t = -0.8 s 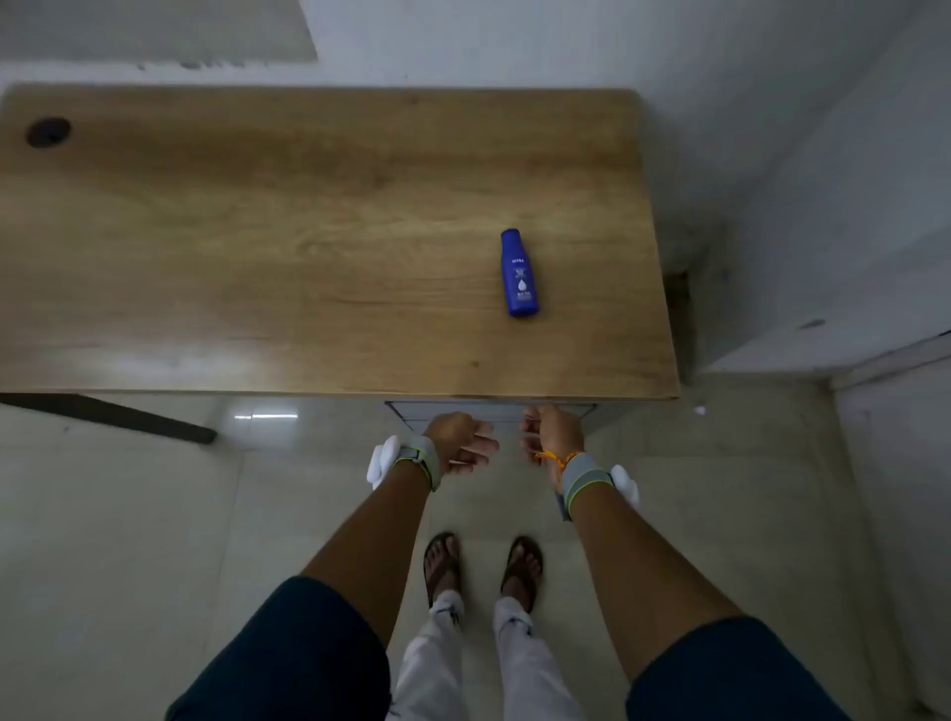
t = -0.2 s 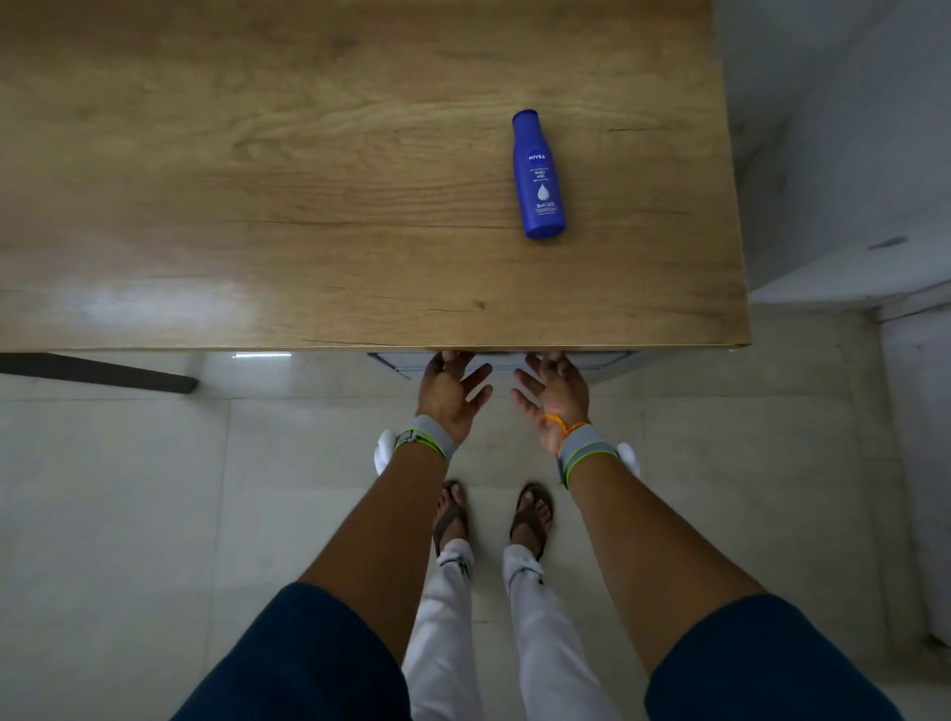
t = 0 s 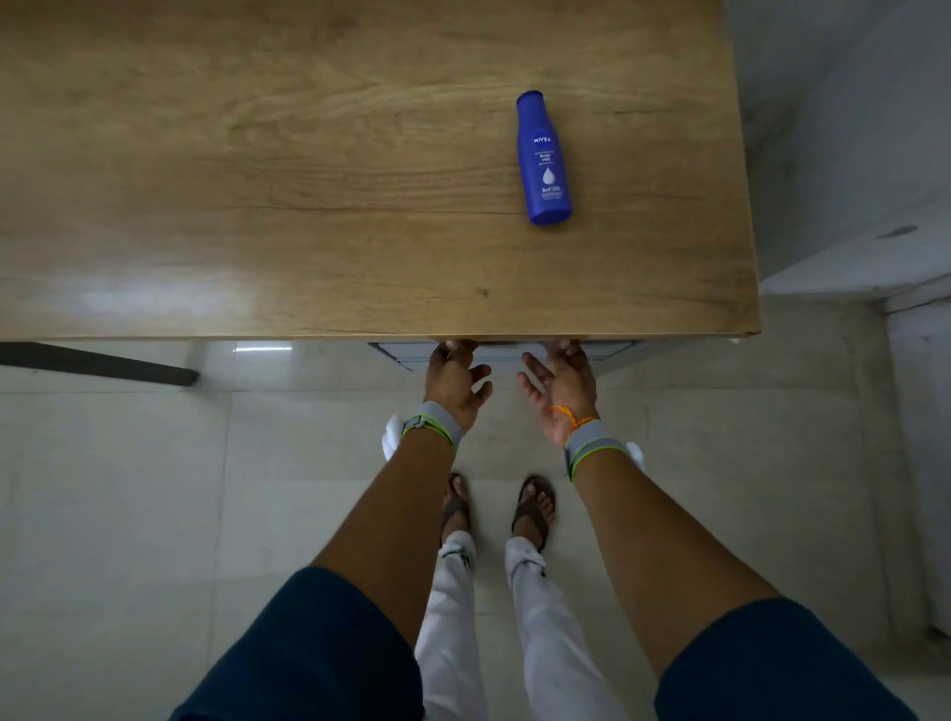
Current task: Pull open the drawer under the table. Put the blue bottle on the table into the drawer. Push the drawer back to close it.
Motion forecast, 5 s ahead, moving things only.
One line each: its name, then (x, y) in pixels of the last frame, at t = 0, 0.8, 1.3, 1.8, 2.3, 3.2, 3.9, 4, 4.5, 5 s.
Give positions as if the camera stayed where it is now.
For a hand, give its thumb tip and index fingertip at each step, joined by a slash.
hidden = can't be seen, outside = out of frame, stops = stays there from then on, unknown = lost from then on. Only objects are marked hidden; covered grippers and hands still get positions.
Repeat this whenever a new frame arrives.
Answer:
blue lotion bottle: (542, 161) (542, 161) (542, 161) (543, 160) (523, 183) (513, 405) (514, 429) stops
grey drawer: (504, 346) (507, 432) (507, 442) (507, 442) (507, 442) (507, 442) (507, 442) (507, 442) (507, 442) (507, 429)
left hand: (461, 339)/(474, 340) (465, 507)/(480, 536) (449, 433)/(436, 457) (464, 297)/(429, 243) (459, 295)/(426, 236) (431, 294)/(422, 242) (440, 319)/(419, 269) (447, 360)/(416, 310) (448, 531)/(455, 544) (457, 518)/(463, 523)
right hand: (547, 356)/(553, 343) (554, 508)/(544, 537) (540, 432)/(562, 476) (529, 214)/(584, 172) (534, 228)/(555, 194) (537, 436)/(541, 403) (546, 437)/(559, 429) (569, 442)/(575, 449) (586, 511)/(589, 509) (587, 507)/(588, 501)

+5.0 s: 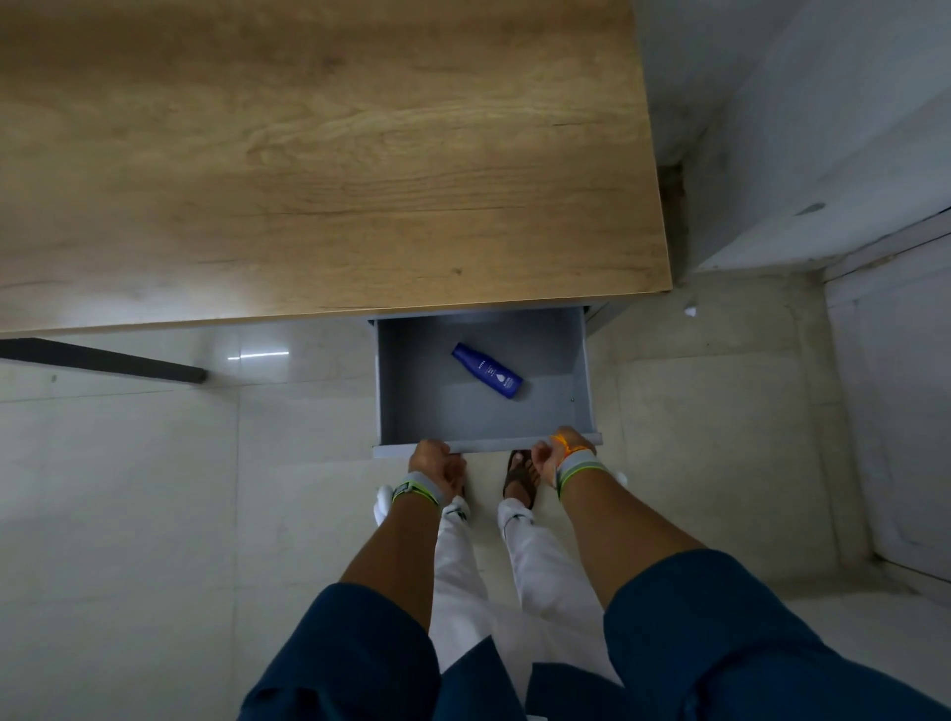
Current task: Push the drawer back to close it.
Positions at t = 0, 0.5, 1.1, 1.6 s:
grey drawer: (483, 381) (479, 331) (481, 319) (489, 316)
left hand: (447, 454)/(452, 456) (441, 368)/(446, 357) (436, 337)/(441, 322) (459, 340)/(471, 346)
right hand: (550, 439)/(551, 436) (553, 354)/(548, 348) (558, 332)/(550, 318) (540, 332)/(530, 335)

